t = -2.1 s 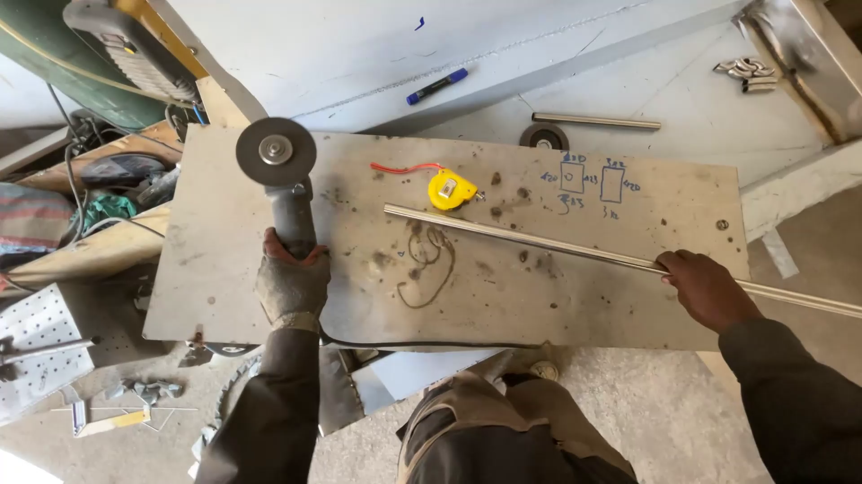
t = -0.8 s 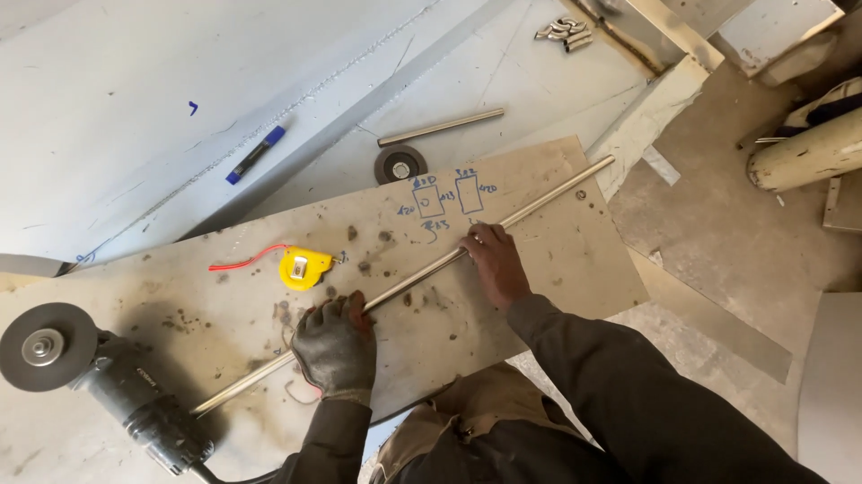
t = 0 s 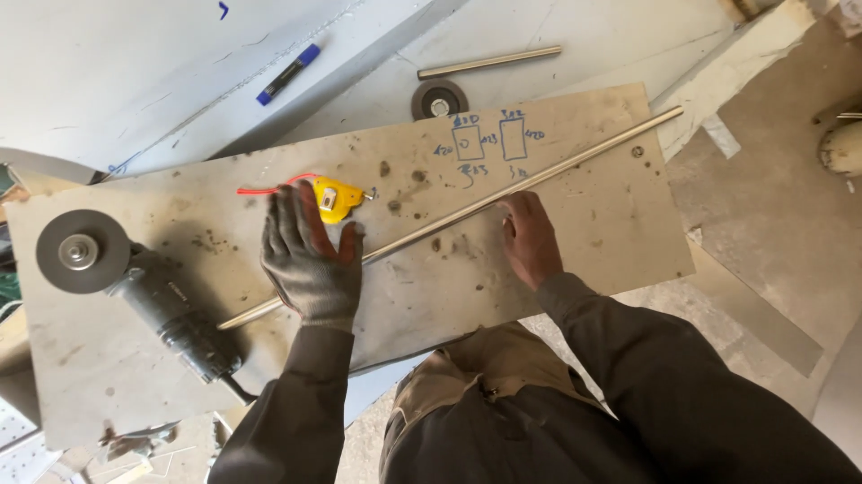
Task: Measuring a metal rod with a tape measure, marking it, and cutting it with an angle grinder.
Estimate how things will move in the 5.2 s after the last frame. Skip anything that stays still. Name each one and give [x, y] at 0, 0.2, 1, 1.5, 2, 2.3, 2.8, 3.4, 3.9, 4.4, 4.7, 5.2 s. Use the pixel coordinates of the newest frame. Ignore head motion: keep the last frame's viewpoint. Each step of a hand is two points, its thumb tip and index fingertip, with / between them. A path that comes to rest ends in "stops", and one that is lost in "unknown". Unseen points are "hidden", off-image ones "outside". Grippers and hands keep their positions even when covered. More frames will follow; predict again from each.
yellow tape measure: [335, 200] [333, 200] [484, 217] [430, 313] [418, 288] [387, 294] [384, 307] [382, 304] [393, 301] [383, 299] [384, 292] [389, 291]
blue and black marker: [287, 75] [287, 75] [287, 75] [287, 75] [287, 75] [287, 75] [287, 75] [287, 75] [282, 86] [383, 34] [454, 41] outside
left hand: [347, 224]/[306, 185] [356, 218]/[286, 173] [519, 217]/[500, 204] [476, 264]/[475, 264] [471, 227]/[463, 234] [431, 225]/[413, 241] [415, 242]/[407, 252] [411, 241]/[408, 253] [400, 234]/[401, 249] [404, 231]/[408, 249] [411, 232]/[412, 247] [418, 230]/[416, 246]
right hand: [508, 220]/[500, 206] [504, 227]/[497, 210] [498, 191]/[496, 187] [704, 129]/[704, 134] [658, 126]/[652, 132] [644, 129]/[640, 135] [645, 133]/[637, 143] [490, 64]/[492, 65] [302, 70]/[300, 60] [394, 40]/[401, 72] [456, 62]/[462, 74] outside

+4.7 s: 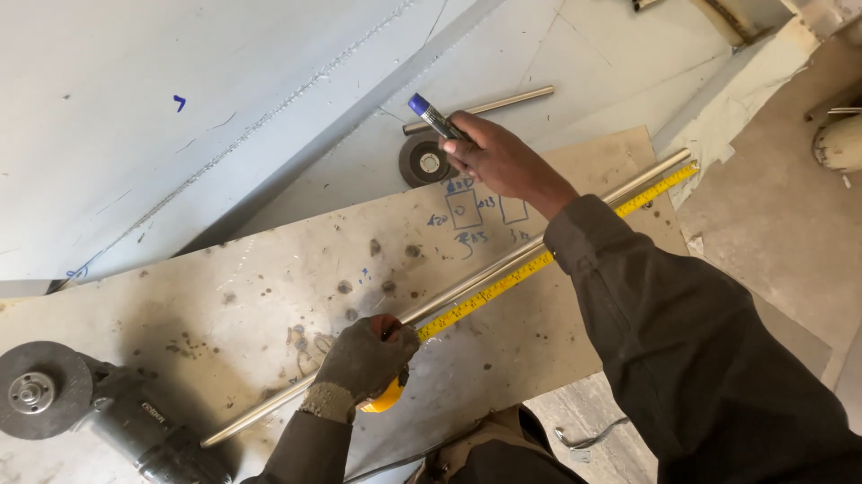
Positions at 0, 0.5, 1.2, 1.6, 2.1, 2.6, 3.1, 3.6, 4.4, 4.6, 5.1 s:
yellow tape measure: [381, 394] [391, 389] [407, 398] [408, 405] [396, 406] [403, 398] [386, 401] [393, 397] stops
blue and black marker: [439, 124] [529, 56] [689, 230] [707, 225] [687, 218] [683, 210] [707, 171] [592, 203] [576, 212] [578, 210] [581, 204]
left hand: [406, 337]/[409, 353] [414, 332]/[413, 349] [443, 339]/[444, 356] [428, 345]/[433, 362] [419, 345]/[424, 357] [416, 336]/[420, 354] [409, 331]/[406, 344] [412, 324]/[408, 347] [414, 324]/[407, 330] stops
right hand: [443, 146]/[451, 156] [524, 69]/[500, 62] [662, 210]/[680, 222] [645, 205]/[679, 216] [632, 200]/[657, 209] [632, 186]/[645, 189] [751, 164]/[700, 165] [577, 205]/[574, 212] [568, 226]/[564, 218] [569, 224]/[565, 216] [572, 213]/[565, 205]

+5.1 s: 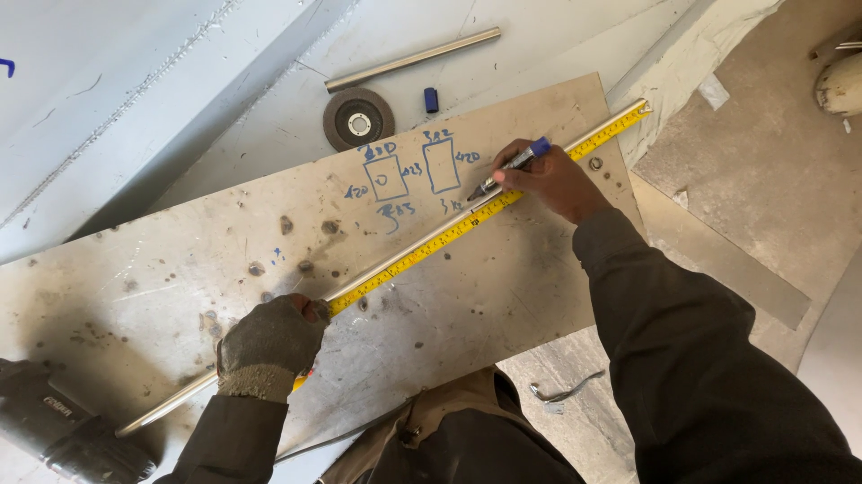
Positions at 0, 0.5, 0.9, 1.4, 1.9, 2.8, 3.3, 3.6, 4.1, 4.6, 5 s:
yellow tape measure: [299, 382] [271, 379] [301, 341] [169, 205] [100, 158] [116, 158] stops
blue and black marker: [509, 168] [539, 121] [473, 51] [447, 176] [456, 160] [536, 148] [570, 122] [507, 99] [479, 153] [460, 180] [413, 218]
blue marker cap: [431, 100] [431, 100] [431, 100] [431, 100] [431, 100] hidden hidden outside [422, 112] [401, 158] [369, 197]
left hand: [317, 308]/[318, 310] [320, 297]/[335, 308] [326, 275]/[334, 261] [138, 140]/[128, 166] [198, 151]/[191, 126] [437, 103]/[432, 106] [430, 9]/[423, 34] outside [352, 219]/[343, 205] [193, 291]/[282, 236] [249, 253]/[236, 219]
right hand: [496, 180]/[492, 170] [509, 132]/[520, 124] [411, 97]/[402, 52] [335, 225]/[344, 188] [347, 205]/[358, 153] [511, 179]/[506, 143] [585, 135]/[566, 118] [507, 120]/[511, 60] [430, 260]/[438, 201] [355, 303]/[348, 302] [342, 295]/[345, 265]

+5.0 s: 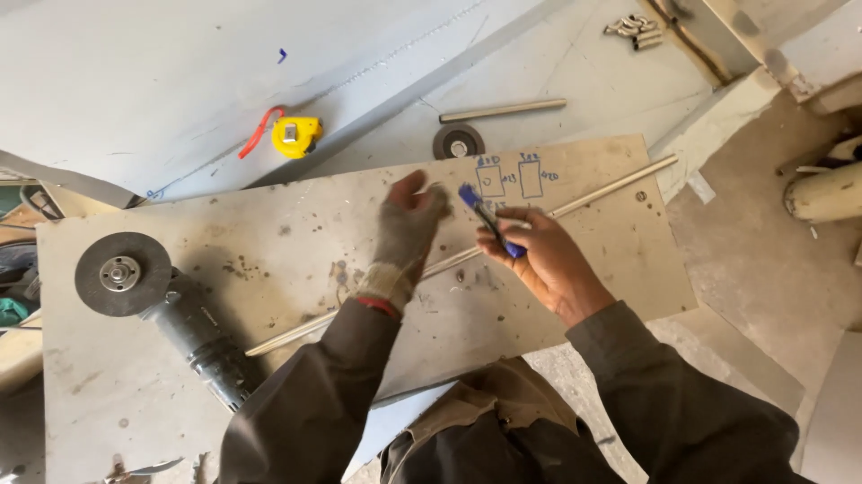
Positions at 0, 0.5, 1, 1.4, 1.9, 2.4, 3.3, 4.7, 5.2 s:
angle grinder: [175, 312] [175, 312] [177, 321] [342, 278] [692, 218] [697, 228] [657, 261] [655, 258] [651, 257]
long metal rod: [467, 254] [467, 254] [467, 254] [467, 254] [467, 254] [467, 254] [454, 263] [449, 267] [446, 266]
blue and black marker: [493, 223] [398, 116] stops
blue marker cap: [470, 196] [421, 105] stops
left hand: [440, 186]/[416, 172] [246, 291]/[140, 295] [214, 329]/[211, 340] [393, 337]/[383, 319] [708, 339]/[632, 265] [713, 325]/[659, 270] [511, 238]/[508, 234] [514, 240]/[503, 234] [509, 241]/[504, 240]
right hand: [501, 224]/[496, 211] [449, 196]/[459, 184] [525, 234]/[512, 230] [468, 262]/[455, 240] [693, 198]/[684, 169] [686, 211]/[683, 198] [639, 227]/[626, 225] [627, 225]/[617, 223] [632, 225]/[624, 221]

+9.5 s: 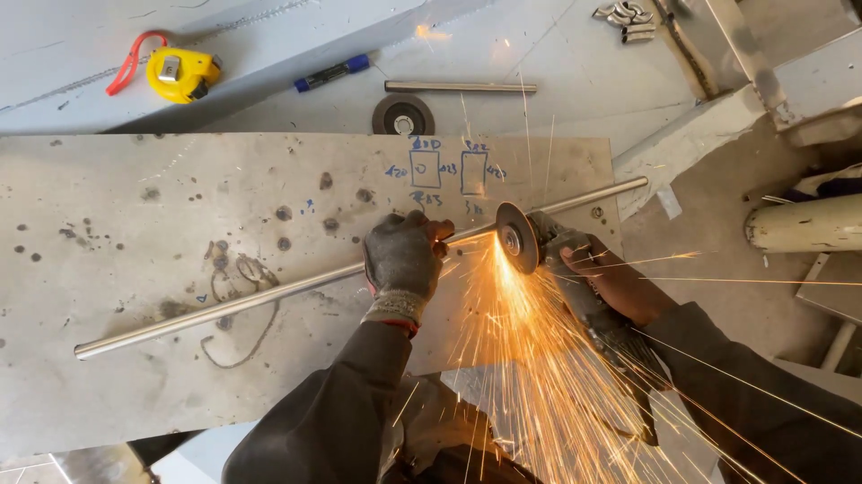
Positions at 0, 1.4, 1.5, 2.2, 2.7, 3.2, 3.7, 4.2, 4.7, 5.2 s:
angle grinder: [585, 292] [585, 292] [586, 291] [579, 284] [580, 288] [608, 296] [591, 302] [586, 301] [587, 291] [586, 303]
left hand: [443, 239]/[434, 228] [452, 246]/[437, 228] [453, 247]/[440, 230] [448, 246]/[435, 234] [428, 250]/[441, 255] [448, 240]/[445, 235] [458, 239]/[455, 221] stops
right hand: [560, 248]/[560, 245] [570, 248]/[567, 241] [568, 247]/[567, 239] [555, 245]/[556, 238] [552, 248]/[558, 238] [596, 252]/[586, 245] [581, 260]/[570, 253] [564, 263]/[564, 247] [564, 251]/[562, 242] [566, 259]/[565, 252]

